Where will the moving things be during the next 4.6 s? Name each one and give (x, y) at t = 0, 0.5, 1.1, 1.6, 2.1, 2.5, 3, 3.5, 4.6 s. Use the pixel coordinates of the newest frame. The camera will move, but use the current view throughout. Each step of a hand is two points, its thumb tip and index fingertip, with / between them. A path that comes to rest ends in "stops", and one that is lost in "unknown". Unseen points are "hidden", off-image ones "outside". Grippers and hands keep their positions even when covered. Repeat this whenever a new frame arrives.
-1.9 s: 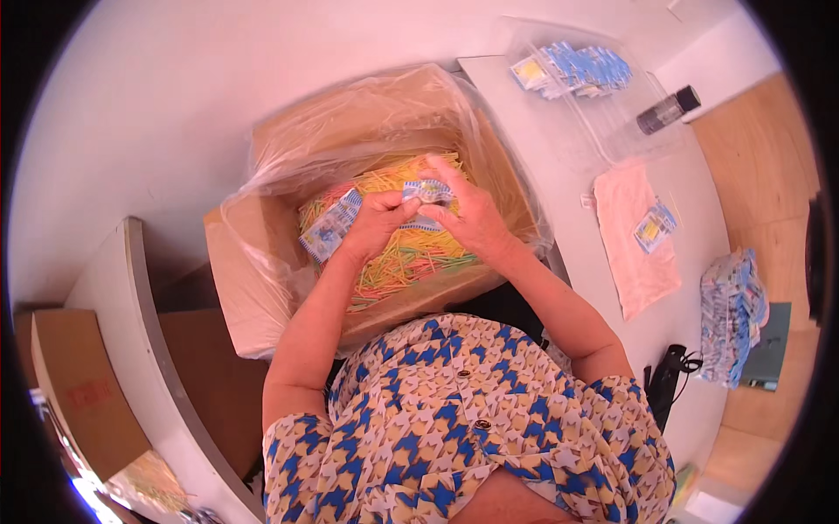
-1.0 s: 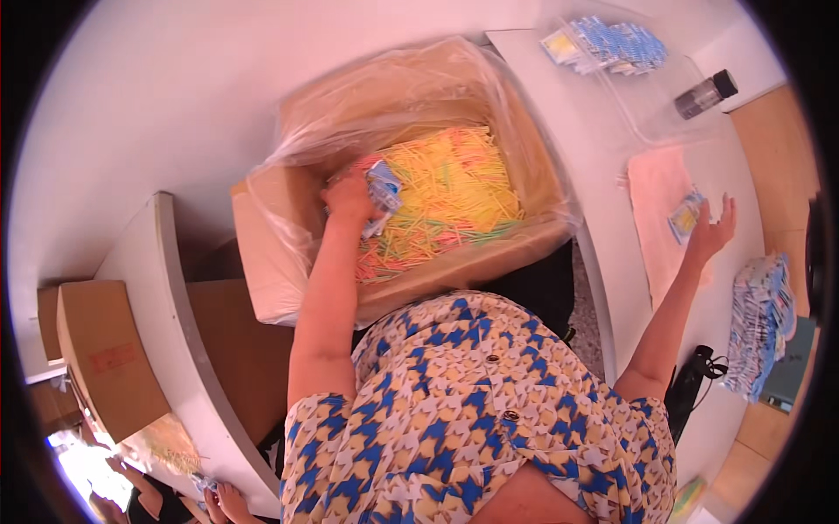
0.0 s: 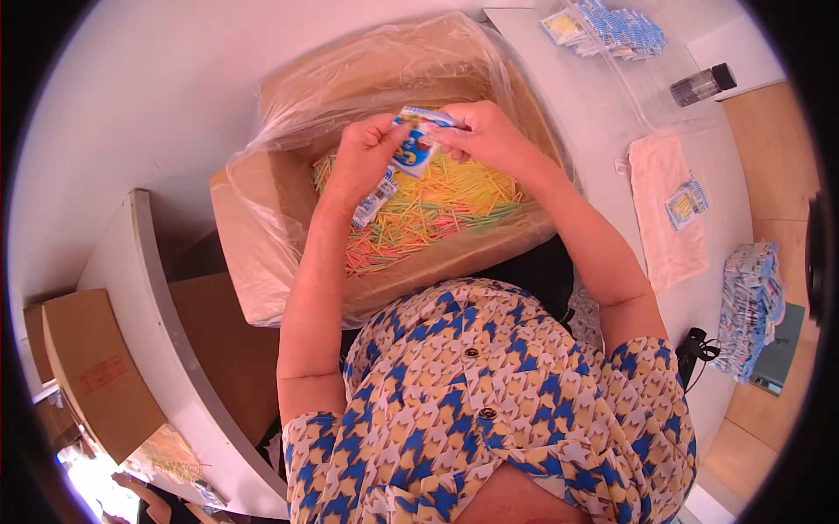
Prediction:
blue and white candy pouch: (417, 140) (403, 126) (387, 122) (379, 118) (390, 125) (425, 143) (438, 154) (439, 161) (448, 155)
bunch of yellow candy sticks: hidden hidden (470, 143) (449, 133) (449, 129) (479, 122) (496, 118) (501, 124) (477, 123)
left hand: (411, 127)/(419, 137) (394, 113)/(403, 116) (380, 115)/(389, 112) (369, 112)/(378, 109) (382, 116)/(393, 115) (411, 134)/(418, 141) (427, 146)/(430, 156) (426, 149)/(431, 157) (440, 161)/(444, 154)
right hand: (437, 142)/(444, 134) (473, 172)/(472, 172) (464, 147)/(466, 153) (428, 109)/(432, 114) (430, 105)/(435, 112) (490, 46)/(477, 74) (521, 56)/(506, 85) (516, 69)/(508, 100) (476, 60)/(478, 99)

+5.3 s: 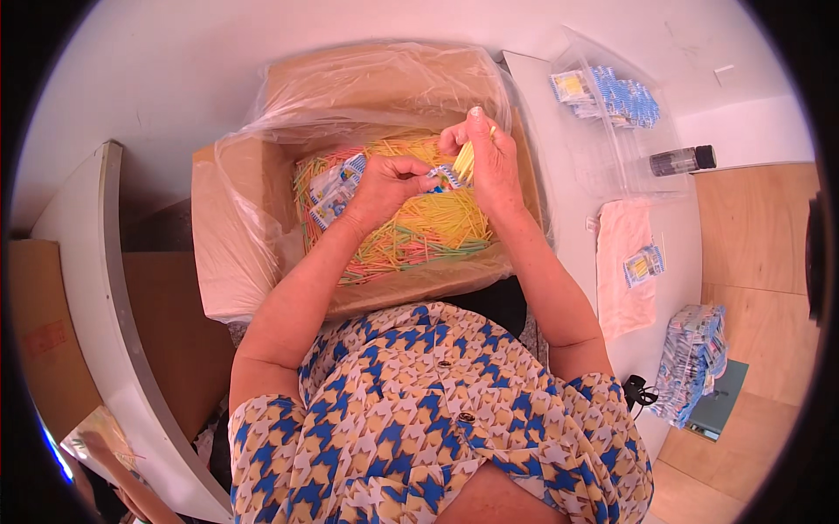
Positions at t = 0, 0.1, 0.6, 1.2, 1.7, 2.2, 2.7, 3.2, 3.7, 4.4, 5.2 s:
blue and white candy pouch: (439, 181) (437, 176) (439, 182) (436, 175) (439, 176) (441, 173) (439, 171) (439, 171) (440, 179) (438, 184) (623, 216)
left hand: (433, 181)/(436, 177) (431, 179)/(433, 176) (435, 182)/(439, 179) (434, 172)/(438, 171) (433, 174)/(440, 168) (433, 171)/(440, 167) (433, 171)/(439, 165) (432, 168)/(439, 164) (431, 168)/(440, 172) (431, 174)/(440, 174) (379, 154)/(381, 154)
right hand: (476, 111)/(460, 141) (478, 114)/(457, 144) (470, 113)/(456, 140) (478, 116)/(436, 126) (500, 115)/(450, 111) (496, 112)/(448, 102) (502, 122)/(457, 112) (479, 124)/(445, 118) (487, 121)/(450, 106) (490, 121)/(445, 114) (638, 215)/(650, 201)

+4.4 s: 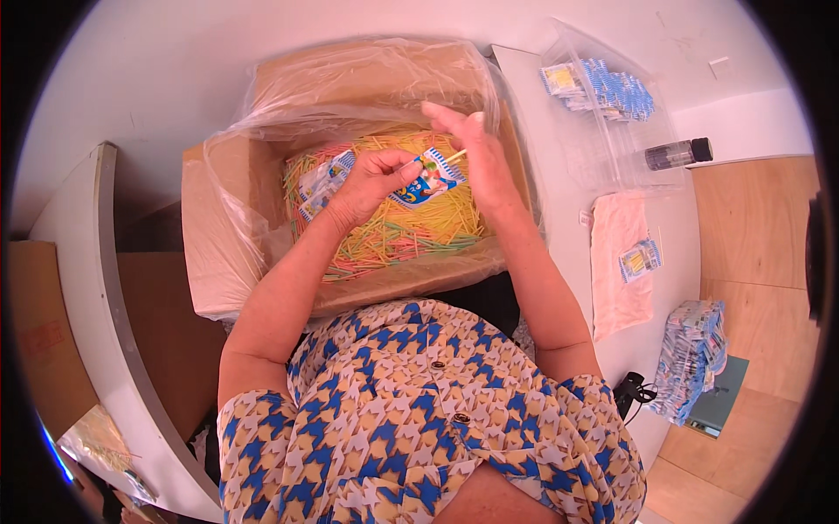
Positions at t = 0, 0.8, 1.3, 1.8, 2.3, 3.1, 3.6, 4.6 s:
blue and white candy pouch: (426, 179) (619, 211) (640, 262) stops
blue and white candy pouch: hidden hidden hidden hidden hidden hidden (406, 180) (403, 126)
left hand: (418, 169)/(428, 169) (368, 151)/(370, 151) (331, 189)/(319, 174) (313, 199)/(308, 168) (325, 198)/(316, 163) (313, 170)/(305, 163) (404, 170)/(407, 166) (394, 120)/(401, 124)
right hand: (476, 114)/(432, 109) (632, 210)/(645, 195) (655, 233)/(673, 232) (619, 210)/(628, 197) (582, 211)/(586, 197) (578, 218)/(581, 205) (422, 163)/(431, 156) (456, 210)/(453, 206)

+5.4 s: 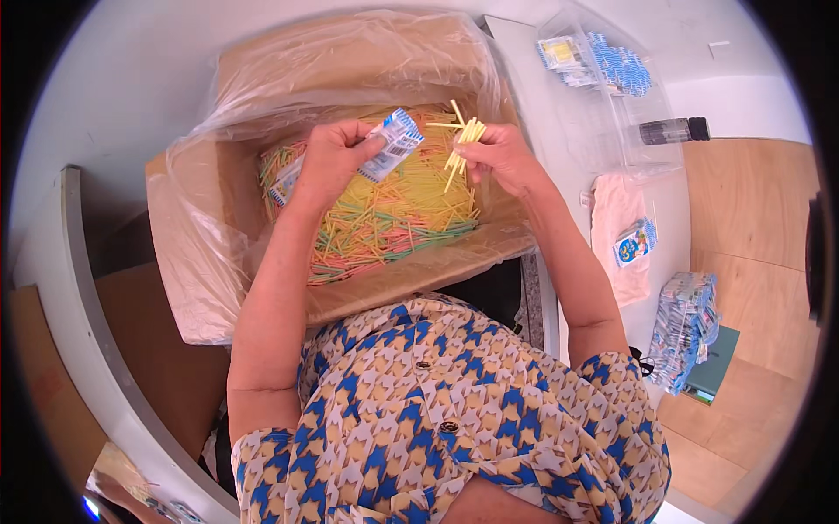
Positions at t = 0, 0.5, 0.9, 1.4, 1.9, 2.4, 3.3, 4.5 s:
blue and white candy pouch: (389, 144) (396, 145) (396, 138) (401, 140) (408, 144) (408, 146) (412, 158) (407, 150)
bunch of yellow candy sticks: (464, 143) (480, 116) (441, 132) (438, 131) (434, 125) (436, 136) (445, 146) (433, 137)
left hand: (378, 140)/(384, 141) (384, 152)/(387, 144) (384, 146)/(387, 137) (392, 146)/(396, 139) (394, 141)/(403, 140) (394, 142)/(402, 144) (397, 153)/(403, 151) (390, 144)/(403, 148)
right hand: (456, 150)/(454, 152) (469, 120)/(463, 109) (432, 139)/(431, 125) (429, 143)/(429, 128) (455, 123)/(455, 116) (465, 132)/(465, 126) (472, 130)/(471, 136) (445, 134)/(449, 128)

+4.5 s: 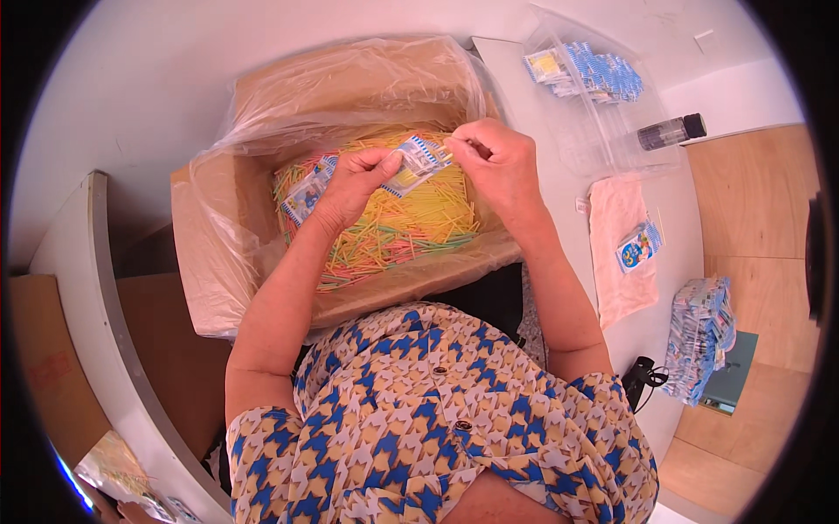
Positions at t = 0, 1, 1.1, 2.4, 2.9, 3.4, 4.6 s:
blue and white candy pouch: (414, 165) (642, 248) (631, 260) stops
blue and white candy pouch: hidden hidden hidden (366, 167) (379, 136) (383, 140) (436, 214)
left hand: (399, 160)/(411, 165) (314, 204)/(309, 167) (315, 208)/(303, 169) (341, 159)/(343, 165) (363, 134)/(360, 142) (369, 137)/(372, 146) (423, 203)/(424, 202)
right hand: (449, 148)/(452, 142) (651, 253)/(662, 242) (648, 247)/(660, 235) (377, 155)/(380, 144) (439, 208)/(437, 203) (437, 208)/(434, 202) (429, 160)/(419, 142)

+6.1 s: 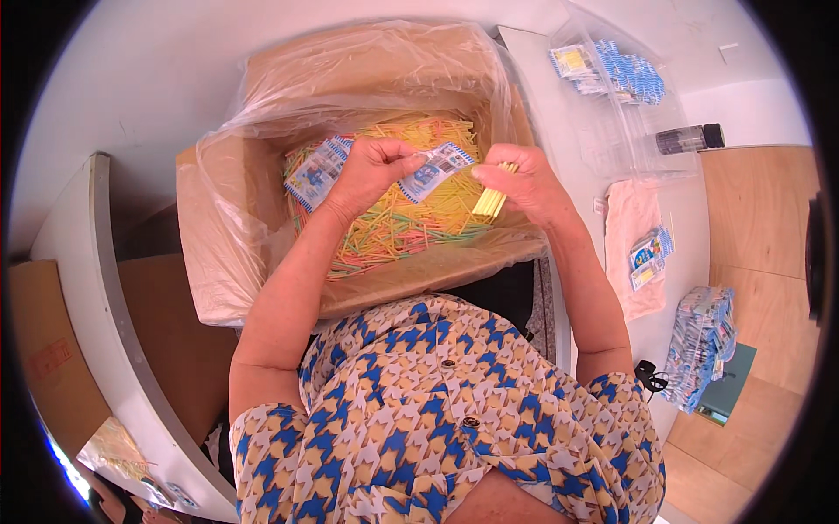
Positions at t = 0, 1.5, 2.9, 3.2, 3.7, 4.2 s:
blue and white candy pouch: (433, 172) (445, 177) (440, 179) (438, 175) (432, 176) (532, 184)
bunch of yellow candy sticks: (496, 191) (479, 152) (468, 162) (450, 167) (430, 182) (532, 188)
left hand: (420, 160)/(424, 165) (432, 182)/(437, 173) (432, 171)/(440, 170) (431, 166)/(438, 169) (426, 164)/(436, 168) (386, 154)/(390, 155)
right hand: (476, 177)/(489, 187) (465, 131)/(479, 146) (459, 144)/(472, 147) (452, 144)/(463, 147) (455, 139)/(455, 126) (564, 180)/(564, 168)

